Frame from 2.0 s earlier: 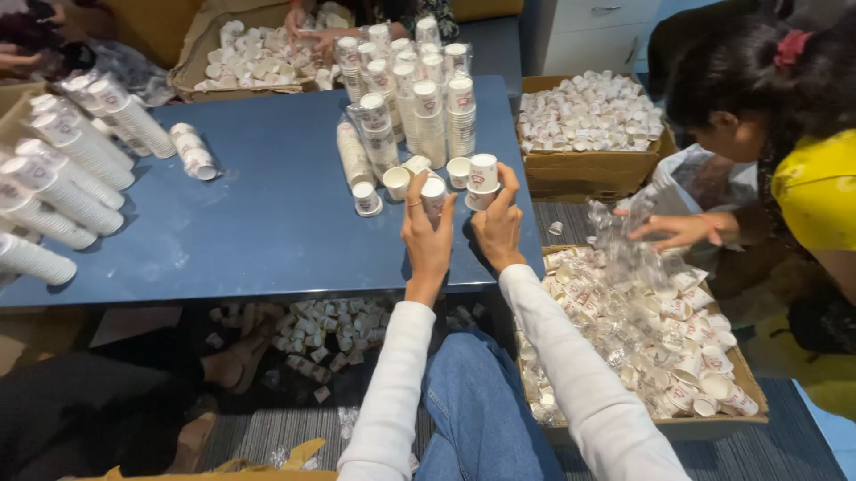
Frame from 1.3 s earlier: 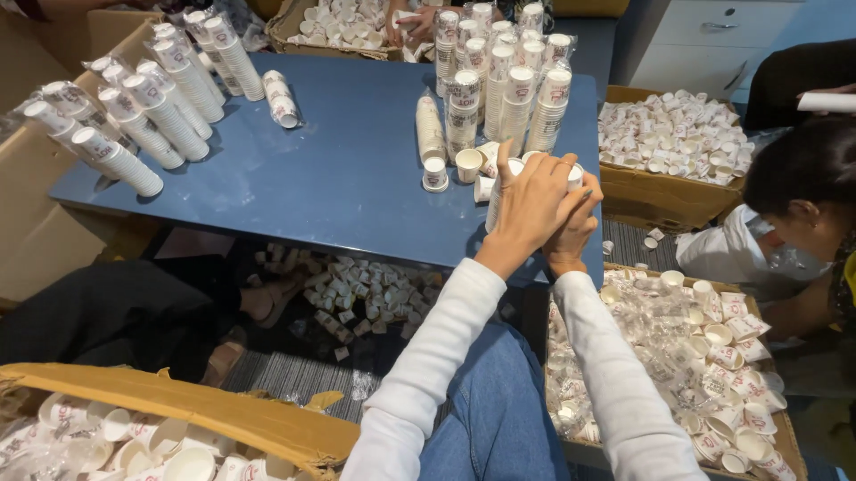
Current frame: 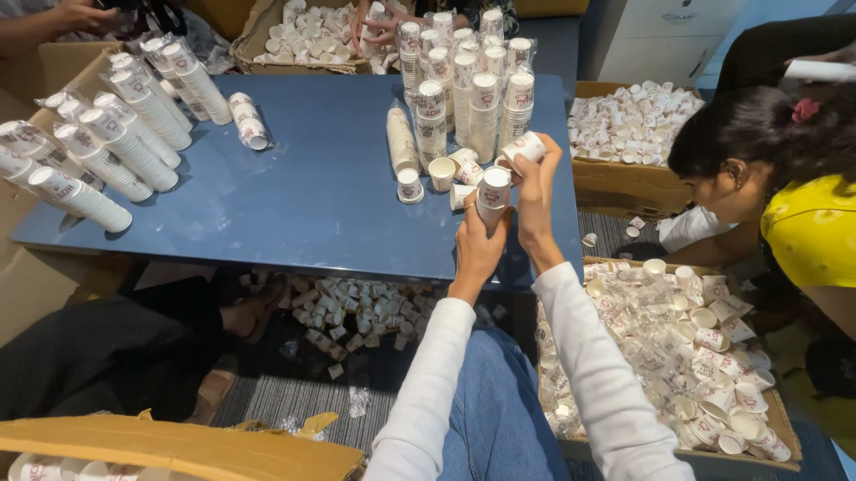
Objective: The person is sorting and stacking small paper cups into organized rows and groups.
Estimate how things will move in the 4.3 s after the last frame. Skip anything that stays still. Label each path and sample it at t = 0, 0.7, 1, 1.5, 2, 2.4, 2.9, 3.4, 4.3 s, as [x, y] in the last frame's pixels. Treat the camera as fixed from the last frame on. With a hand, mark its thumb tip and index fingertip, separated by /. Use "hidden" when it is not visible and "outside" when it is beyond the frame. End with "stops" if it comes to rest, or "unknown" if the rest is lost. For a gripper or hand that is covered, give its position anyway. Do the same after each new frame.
tall stack of paper cups: [492, 199] [490, 196] [491, 197] [482, 196] [478, 208] [471, 201] [489, 194] stops
white paper cup: hidden hidden [503, 162] [526, 184] [481, 182] hidden hidden hidden hidden
white paper cup: [441, 174] [441, 174] [441, 174] [441, 174] [441, 174] [441, 174] [441, 174] [426, 165] [440, 181]
left hand: [510, 211]/[479, 187] [510, 214]/[486, 198] [510, 215]/[486, 196] [500, 213]/[478, 196] [502, 224]/[479, 204] [449, 215]/[430, 196] [468, 207]/[455, 175] [417, 158]/[416, 161] [491, 229]/[465, 216]
right hand: [523, 157]/[533, 136] [511, 175]/[530, 148] [493, 181]/[510, 174] [522, 191]/[528, 186] [464, 195]/[476, 171] [460, 197]/[492, 150] [466, 222]/[489, 194] [465, 223]/[487, 190] [461, 228]/[486, 199]

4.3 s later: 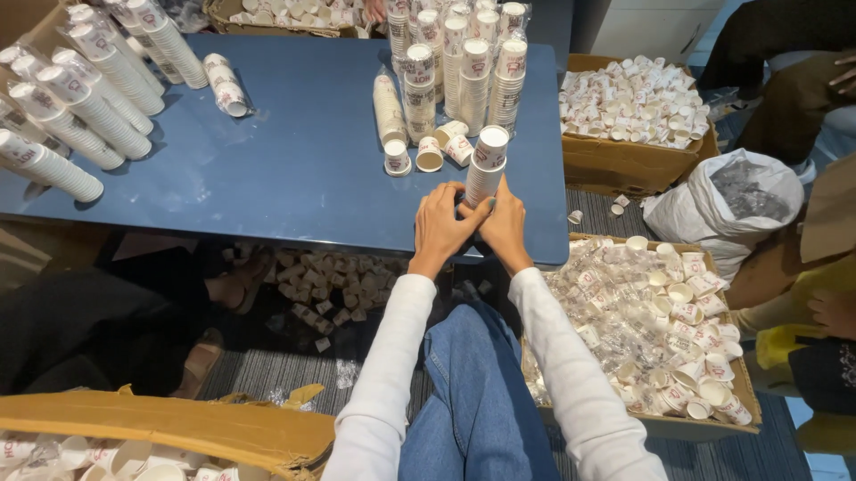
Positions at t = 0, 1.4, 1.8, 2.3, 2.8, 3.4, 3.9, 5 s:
clear plastic sleeve: hidden hidden [654, 326] [611, 248] [524, 161] [460, 134] [459, 149] [478, 151]
left hand: [491, 203]/[464, 190] [491, 212]/[460, 191] [478, 197]/[449, 180] [622, 209]/[609, 187] [527, 118]/[537, 113] [468, 149]/[439, 98] [459, 140]/[443, 112] [441, 199]/[447, 195]
right hand: [460, 202]/[485, 172] [585, 347]/[615, 325] [656, 334]/[661, 330] [633, 250]/[637, 235] [586, 191]/[574, 180] [506, 125]/[502, 131] [490, 148]/[486, 150] [462, 233]/[500, 175]

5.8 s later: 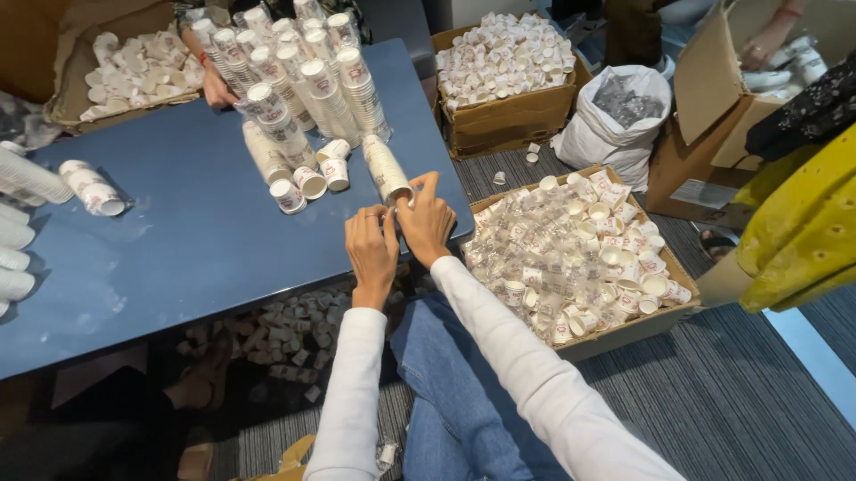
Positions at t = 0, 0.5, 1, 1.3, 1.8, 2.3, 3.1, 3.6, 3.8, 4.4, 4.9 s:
tall stack of paper cups: [387, 171] [370, 170] [367, 174] [362, 171] [395, 176] [415, 175] [415, 174] [379, 160] [396, 169] [405, 115] [381, 118]
clear plastic sleeve: [384, 166] [366, 165] [364, 169] [359, 166] [395, 170] [417, 168] [416, 166] [374, 151] [398, 160] [404, 104] [379, 108]
white paper cup: [336, 172] [336, 172] [336, 172] [336, 172] [336, 172] [336, 172] [336, 172] [336, 172] [336, 172] [336, 172] [366, 176]
left hand: [391, 212]/[384, 211] [381, 217]/[378, 201] [377, 210]/[369, 190] [371, 206]/[362, 190] [385, 212]/[379, 202] [386, 209]/[376, 208] [374, 187]/[371, 190] [389, 206]/[364, 172] [395, 203]/[374, 175] [377, 189]/[340, 174] [379, 185]/[357, 165]
right hand: [399, 191]/[417, 183] [391, 199]/[404, 194] [393, 205]/[397, 197] [385, 217]/[381, 203] [403, 213]/[410, 194] [401, 215]/[410, 197] [414, 204]/[421, 194] [397, 216]/[409, 181] [391, 219]/[401, 172] [409, 168]/[429, 133] [403, 178]/[423, 137]

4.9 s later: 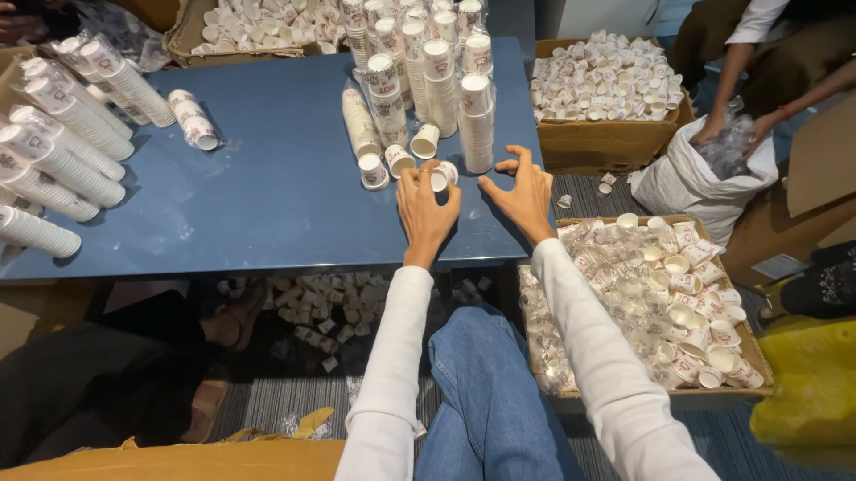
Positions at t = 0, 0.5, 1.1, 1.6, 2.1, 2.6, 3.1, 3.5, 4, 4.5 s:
white paper cup: [400, 160] [402, 158] [419, 161] [466, 171] [437, 174] [453, 172] [443, 157] [449, 179] [437, 169] [437, 173]
white paper cup: [443, 175] [450, 204] [450, 204] [450, 204] [451, 202] [452, 197] [453, 191] [447, 191] [439, 190] [432, 189]
left hand: [453, 186]/[436, 162] [414, 173]/[402, 157] [403, 174]/[398, 169] [447, 186]/[442, 163] [430, 187]/[423, 152] [452, 184]/[436, 167] [436, 184]/[430, 167] [442, 182]/[427, 171] [447, 186]/[431, 161] [439, 177]/[410, 155]
right hand: [478, 184]/[508, 148] [495, 177]/[511, 152] [504, 168]/[516, 154] [462, 179]/[471, 155] [450, 205]/[455, 189] [450, 207]/[454, 185] [452, 204]/[458, 181] [448, 203]/[464, 166] [442, 201]/[437, 157] [437, 209]/[443, 176]

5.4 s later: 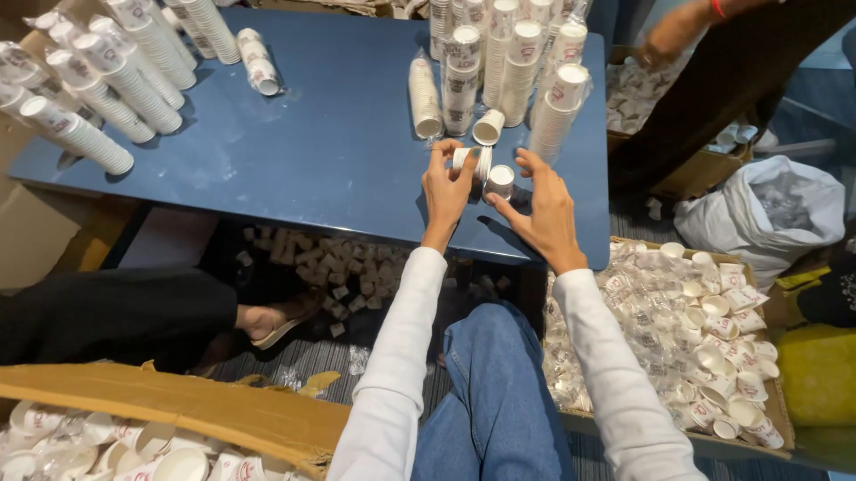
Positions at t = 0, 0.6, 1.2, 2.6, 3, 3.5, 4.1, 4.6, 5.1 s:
white paper cup: [499, 184] hidden hidden [498, 177] [507, 175] [528, 186] [518, 187] [510, 187] [512, 183]
nested white paper cups: [471, 163] [485, 170] [506, 179] [467, 158] [484, 159] [493, 160] [499, 186] hidden hidden
left hand: [473, 150]/[457, 146] [482, 156]/[458, 147] [527, 193]/[521, 166] [467, 165]/[451, 147] [490, 165]/[479, 146] [513, 177]/[499, 163] [524, 195]/[510, 183] [482, 143]/[468, 144] [487, 141]/[465, 135]
right hand: [488, 197]/[519, 149] [493, 196]/[513, 153] [562, 158]/[567, 155] [489, 192]/[503, 157] [497, 189]/[506, 154] [515, 197]/[530, 168] [518, 220]/[533, 182] [498, 207]/[519, 182] [499, 205]/[524, 174]

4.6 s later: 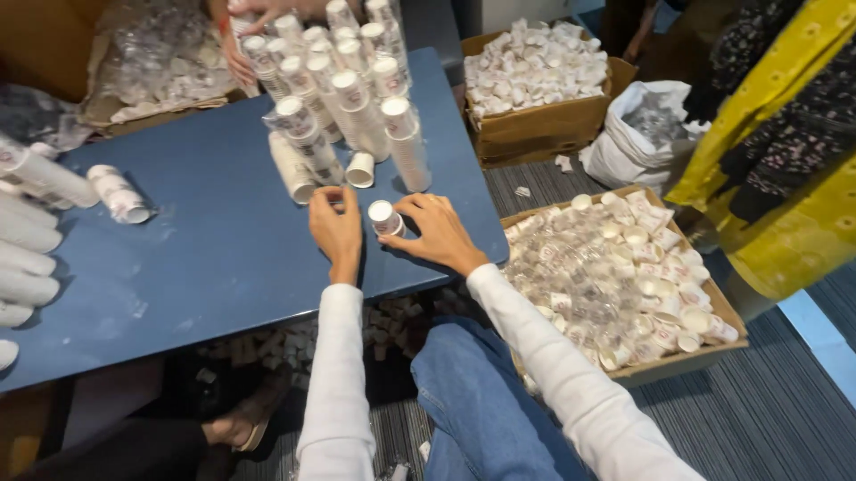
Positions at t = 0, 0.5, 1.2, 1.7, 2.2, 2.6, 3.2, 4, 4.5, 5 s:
white paper cup: [385, 220] [385, 216] [389, 223] [390, 223] [382, 214] [379, 218] [374, 214] [369, 210] [371, 210] [371, 220]
white paper cup: [360, 168] [350, 169] [385, 185] [363, 184] [356, 186] [338, 193] [387, 201] [340, 199] [373, 188] [375, 197]
left hand: [349, 187]/[339, 192] [356, 183]/[336, 185] [370, 211]/[356, 181] [353, 202]/[340, 192] [341, 200]/[339, 194] [336, 214]/[309, 203] [393, 219]/[360, 197] [343, 212]/[313, 193] [375, 210]/[340, 175] [377, 213]/[356, 189]
right hand: [382, 242]/[393, 211] [381, 241]/[394, 202] [379, 251]/[371, 187] [386, 238]/[379, 209] [387, 242]/[369, 220] [386, 250]/[366, 212] [392, 239]/[383, 200] [379, 258]/[359, 217] [386, 256]/[372, 219] [396, 250]/[381, 228]

